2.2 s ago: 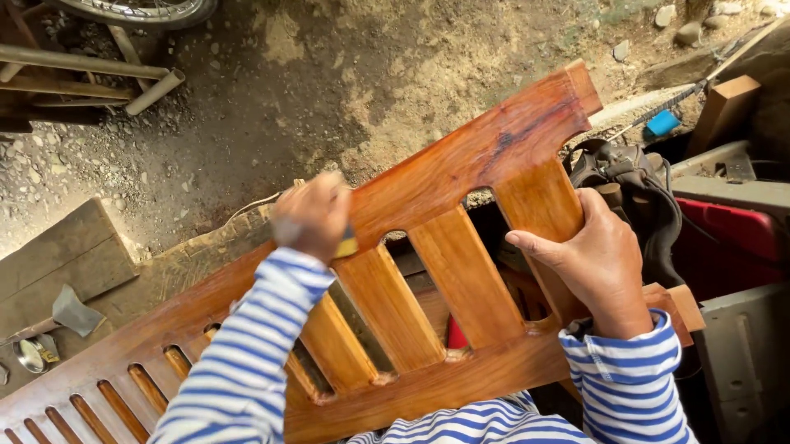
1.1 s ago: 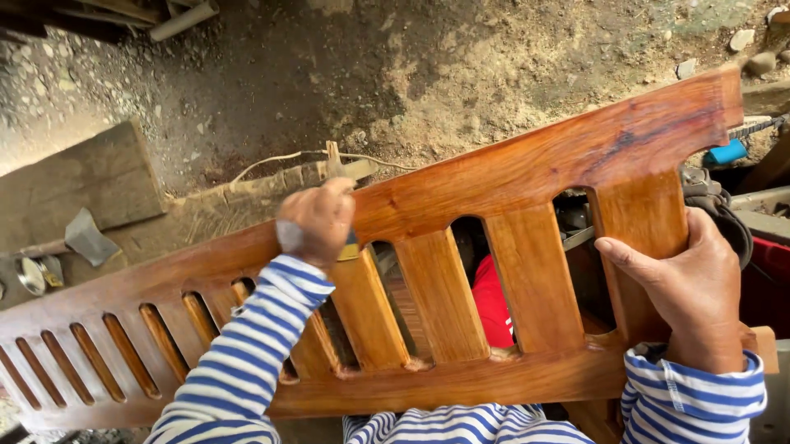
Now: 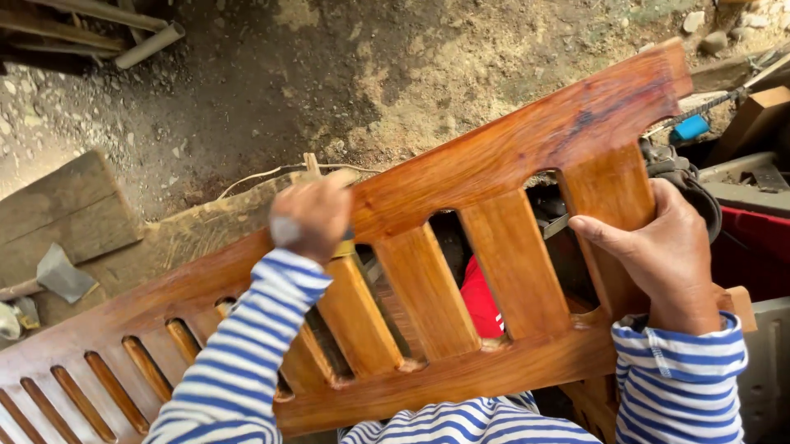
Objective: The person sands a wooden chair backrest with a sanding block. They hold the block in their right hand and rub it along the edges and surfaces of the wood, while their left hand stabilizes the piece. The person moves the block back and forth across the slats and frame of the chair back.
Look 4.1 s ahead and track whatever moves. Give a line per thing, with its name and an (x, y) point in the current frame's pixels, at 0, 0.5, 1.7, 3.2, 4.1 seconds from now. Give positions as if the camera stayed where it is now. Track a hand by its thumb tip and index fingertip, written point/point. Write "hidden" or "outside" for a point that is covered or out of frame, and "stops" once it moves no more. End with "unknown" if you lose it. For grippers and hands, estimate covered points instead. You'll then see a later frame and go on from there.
varnished slatted wooden chair backrest: (346, 314) (353, 295) (368, 292) (307, 329) (257, 373)
gray and yellow sanding block: (341, 239) (559, 119) hidden (282, 258) (345, 304)
left hand: (333, 185)/(348, 177) (599, 53)/(648, 30) unknown
right hand: (576, 224)/(623, 208) (576, 220)/(624, 208) (580, 222)/(628, 200) (580, 233)/(651, 201) (338, 304)/(326, 288)

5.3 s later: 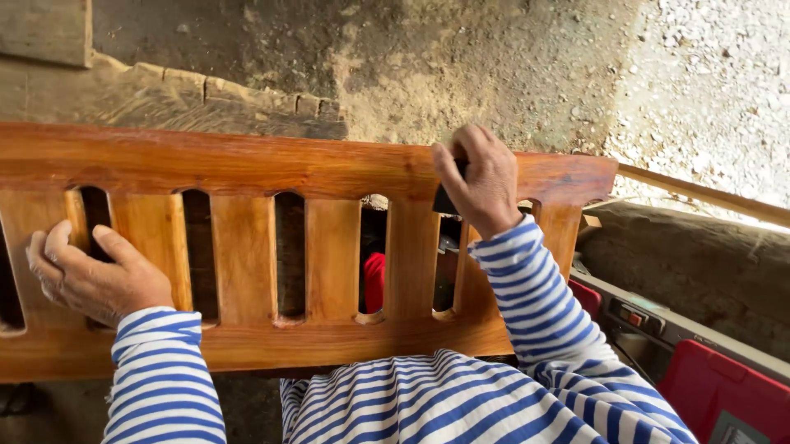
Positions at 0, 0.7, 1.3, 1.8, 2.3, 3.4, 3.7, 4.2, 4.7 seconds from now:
varnished slatted wooden chair backrest: (278, 257) (280, 258) (259, 255) (248, 253) (205, 256) (201, 262) stops
gray and yellow sanding block: (452, 191) (481, 192) (467, 186) (473, 185) (442, 189) (356, 251) (343, 281) (382, 241) (448, 164)
left hand: (96, 230)/(68, 225) (95, 240)/(69, 234) (90, 244)/(66, 234) (85, 243)/(61, 232) (91, 239)/(48, 231) (313, 300)/(307, 293) (321, 312)/(327, 297) (373, 284)/(366, 279) (43, 265)/outside
right hand: (438, 145)/(456, 157) (520, 195)/(575, 163) (446, 222)/(472, 176) (468, 201)/(473, 183) (430, 193)/(426, 176) (357, 223)/(348, 221) (347, 246)/(327, 237) (362, 212)/(381, 227) (434, 135)/(458, 154)

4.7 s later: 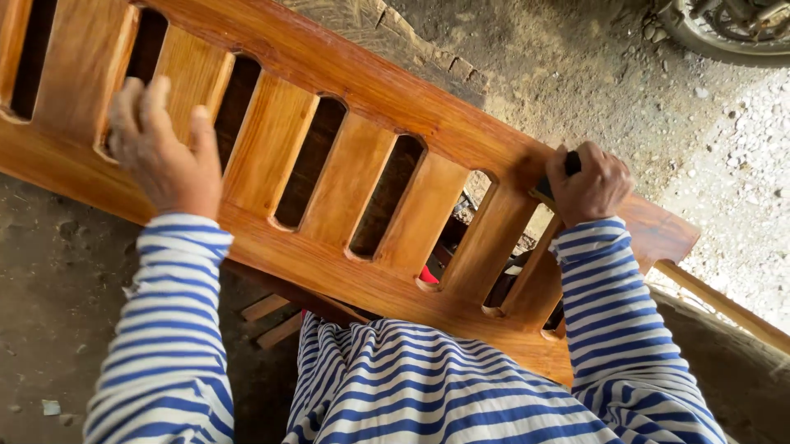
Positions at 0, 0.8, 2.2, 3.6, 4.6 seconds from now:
varnished slatted wooden chair backrest: (321, 170) (290, 158) (237, 148) (224, 143) (225, 137)
gray and yellow sanding block: (559, 175) (462, 146) (302, 55) (267, 47) (265, 47)
left hand: (203, 111)/(176, 86) (200, 107)/(146, 74) (207, 114)/(148, 76) stops
right hand: (562, 145)/(576, 169) (453, 99)/(469, 130) outside/(299, 23) outside/(257, 16) outside/(275, 27)

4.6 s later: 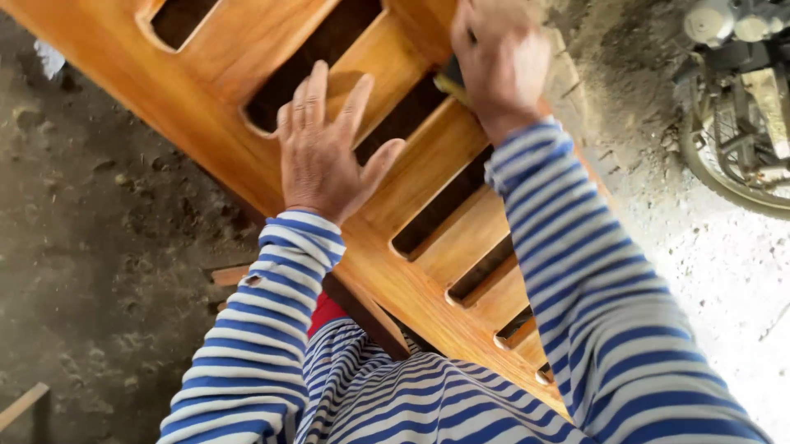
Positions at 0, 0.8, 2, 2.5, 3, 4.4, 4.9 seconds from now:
varnished slatted wooden chair backrest: (383, 148) (330, 115) (377, 130) (372, 93) (397, 122) (484, 198) (465, 170)
gray and yellow sanding block: (457, 74) hidden (462, 52) (504, 106) hidden (612, 230) (579, 209)
left hand: (400, 137)/(366, 78) (399, 142)/(357, 80) (400, 135)/(363, 79) (406, 140)/(355, 53) (406, 139)/(368, 66) (438, 143)/(402, 79) (433, 151)/(394, 74)
right hand: (488, 27)/(495, 70) outside outside/(484, 30) (521, 44)/(517, 91) unknown

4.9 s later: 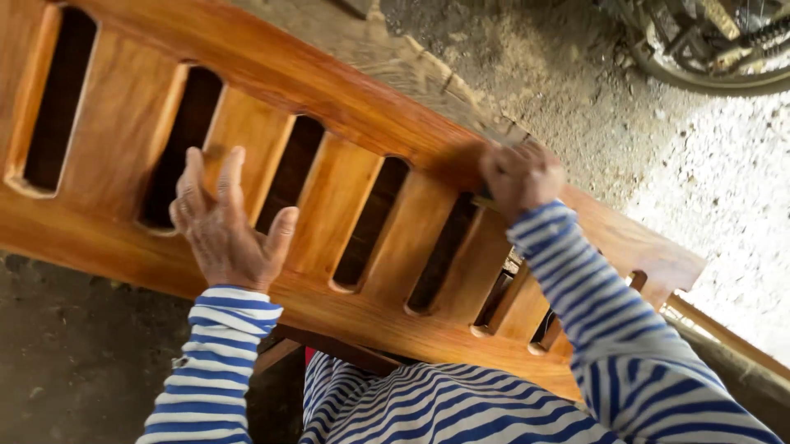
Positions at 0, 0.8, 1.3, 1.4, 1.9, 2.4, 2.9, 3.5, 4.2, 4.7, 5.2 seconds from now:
varnished slatted wooden chair backrest: (339, 210) (322, 209) (249, 169) (223, 167) (292, 187) (315, 201) (317, 211) (404, 242) (251, 213) stops
gray and yellow sanding block: (490, 191) (492, 188) (338, 129) (268, 97) (314, 116) (553, 217) (339, 131) (692, 294) (521, 272) (378, 267) (237, 324)
left hand: (294, 209)/(235, 150) (289, 210)/(230, 162) (279, 206)/(214, 151) (276, 209)/(206, 152) (279, 203)/(226, 156) (287, 211)/(231, 153) (279, 211)/(223, 161) (391, 251)/(350, 199) (519, 268)/(517, 279) (371, 266)/(376, 257) (217, 327)/(229, 302)
right hand: (494, 146)/(501, 182) (500, 157)/(510, 177) (315, 70)/(342, 114) (229, 30)/(266, 73) (296, 55)/(322, 85) (569, 177)/(566, 213) (325, 70)/(352, 107) (743, 271)/(721, 303) (682, 255)/(707, 255) (506, 215)/(576, 189) (257, 148)/(292, 76)

